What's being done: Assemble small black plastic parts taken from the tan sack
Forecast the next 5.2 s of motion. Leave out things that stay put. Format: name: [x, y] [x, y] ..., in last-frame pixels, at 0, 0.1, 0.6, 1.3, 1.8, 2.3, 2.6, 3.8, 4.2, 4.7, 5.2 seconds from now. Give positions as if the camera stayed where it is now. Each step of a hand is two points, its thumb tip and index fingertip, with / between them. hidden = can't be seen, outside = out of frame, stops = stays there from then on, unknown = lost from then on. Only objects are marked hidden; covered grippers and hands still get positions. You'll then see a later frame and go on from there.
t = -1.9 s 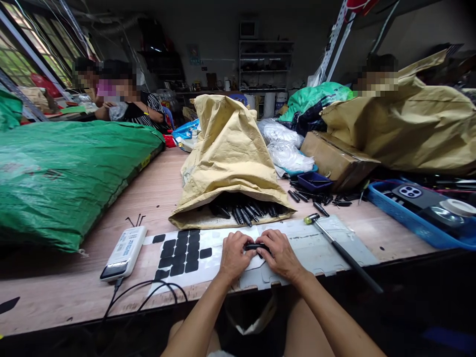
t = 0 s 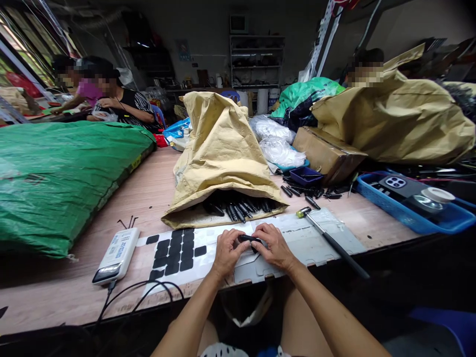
small hammer with black grip: [332, 241] [332, 241] [332, 241] [332, 241] [332, 241] [332, 241] [332, 241] [332, 241] [328, 234] [282, 269] [286, 272]
black plastic part: [248, 239] [246, 238] [262, 302] [252, 244] [263, 280] hidden hidden hidden hidden hidden hidden
left hand: [248, 243]/[246, 240] [246, 240]/[244, 239] [265, 304]/[259, 295] [247, 245]/[251, 243] [263, 279]/[264, 279] [255, 288]/[256, 308] [270, 253]/[269, 261] [248, 250]/[247, 242] stops
right hand: [254, 243]/[251, 238] [255, 241]/[252, 232] [259, 238]/[259, 236] [254, 247]/[257, 249] [265, 235]/[263, 238] [262, 236]/[262, 241] [273, 230]/[269, 236] [293, 220]/[293, 220] [319, 227]/[320, 228] [269, 255]/[260, 241] [273, 255]/[263, 240]

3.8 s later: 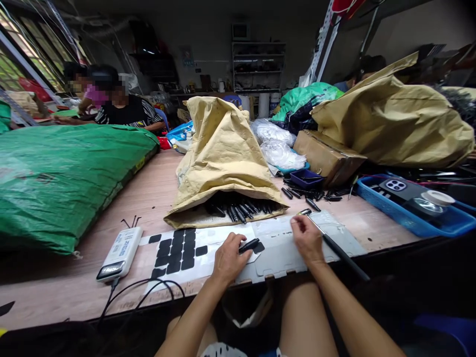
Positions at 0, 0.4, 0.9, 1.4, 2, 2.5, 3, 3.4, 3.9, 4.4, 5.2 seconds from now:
small hammer with black grip: [332, 243] [327, 234] [281, 266] [285, 270] [327, 246] stops
right hand: [293, 221]/[293, 221] [318, 227]/[320, 229] [269, 254]/[259, 240] [272, 254]/[262, 239] [302, 231]/[297, 223] [254, 246]/[255, 245] [254, 247]/[255, 252] [251, 249]/[256, 250] [251, 249]/[257, 250] [254, 246]/[254, 244] [259, 242]/[257, 241]

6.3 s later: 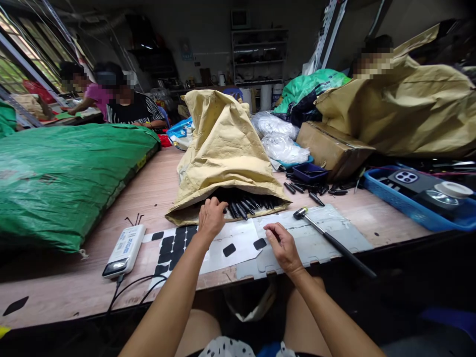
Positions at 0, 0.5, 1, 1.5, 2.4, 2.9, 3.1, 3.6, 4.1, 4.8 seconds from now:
small hammer with black grip: [332, 241] [332, 241] [332, 241] [332, 239] [294, 265] [339, 236] stops
black plastic part: hidden hidden [236, 221] [253, 238] [251, 240] [252, 235] [253, 236] [254, 239] stops
left hand: [222, 212]/[228, 206] [222, 219]/[223, 211] [237, 224]/[236, 221] [254, 243]/[253, 238] [253, 243]/[253, 241] [251, 239]/[254, 236] [251, 240]/[254, 236] [253, 242]/[257, 238] [253, 239]/[258, 237] [252, 235]/[252, 247]
right hand: [268, 231]/[264, 231] [269, 230]/[264, 231] [279, 223]/[275, 223] [320, 228]/[321, 230] [285, 253]/[268, 236] [327, 227]/[318, 217] [287, 230]/[284, 223] [260, 241]/[264, 243] stops

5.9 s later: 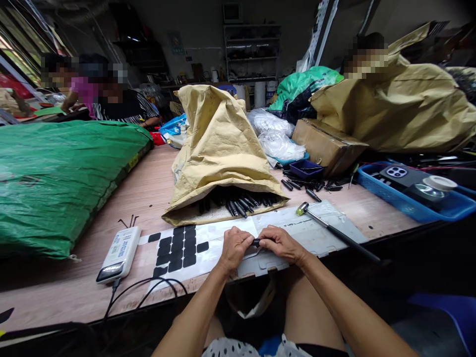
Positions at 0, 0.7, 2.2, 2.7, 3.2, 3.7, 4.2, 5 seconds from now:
left hand: [253, 237]/[253, 249] [252, 235]/[248, 251] [255, 240]/[257, 240] [255, 240]/[255, 246] [256, 241]/[254, 250] [254, 239]/[252, 250] [252, 237]/[252, 246] [254, 240]/[252, 238]

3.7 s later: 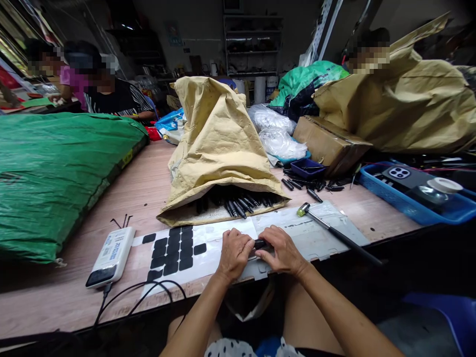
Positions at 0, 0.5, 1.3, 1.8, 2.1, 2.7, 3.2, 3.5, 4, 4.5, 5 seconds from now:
small hammer with black grip: [335, 233] [335, 233] [335, 233] [335, 233] [335, 233] [335, 233] [335, 233] [335, 233] [335, 233] [337, 235] [316, 236]
black plastic part: [259, 244] [259, 242] [253, 241] [258, 318] hidden hidden hidden hidden hidden hidden hidden
black plastic part: hidden hidden hidden hidden hidden hidden [227, 229] [245, 237] [255, 236] stops
left hand: [254, 241]/[252, 252] [252, 240]/[252, 249] [254, 242]/[252, 240] [263, 321]/[260, 321] [245, 299]/[248, 315] [202, 207]/[198, 209] [226, 233]/[223, 232] [250, 241]/[245, 232] [251, 241]/[252, 236] [255, 241]/[254, 236] [255, 242]/[254, 237]
right hand: [258, 251]/[261, 246] [261, 250]/[263, 244] [263, 251]/[262, 244] [268, 249]/[264, 240] [266, 248]/[264, 241] [265, 244]/[264, 240] [266, 242]/[264, 240] [266, 240]/[265, 239] [266, 238]/[266, 240] [318, 220]/[322, 214] [302, 230]/[303, 227]

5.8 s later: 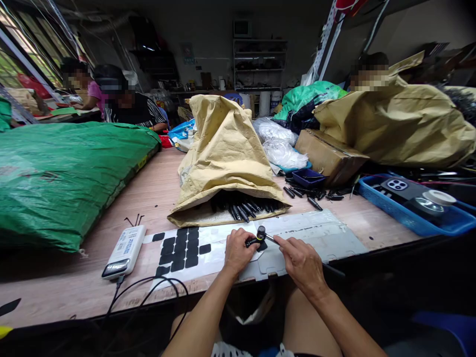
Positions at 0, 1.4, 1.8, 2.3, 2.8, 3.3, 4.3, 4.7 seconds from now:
small hammer with black grip: [297, 254] [328, 239] stops
black plastic part: [254, 241] [254, 239] [256, 238] [255, 239] [270, 305] hidden hidden hidden
black plastic part: hidden hidden hidden hidden hidden hidden [245, 230] [251, 242]
left hand: [257, 244]/[256, 239] [251, 240]/[253, 244] [252, 240]/[254, 238] [252, 243]/[253, 239] [265, 306]/[270, 300] [261, 309]/[259, 311] [248, 236]/[243, 234] [250, 247]/[252, 242]
right hand: [287, 247]/[274, 236] [259, 240]/[264, 248] [258, 244]/[261, 241] [259, 238]/[262, 245] [266, 234]/[262, 235] [264, 236]/[262, 238] [265, 235]/[262, 235] [264, 243]/[262, 241]

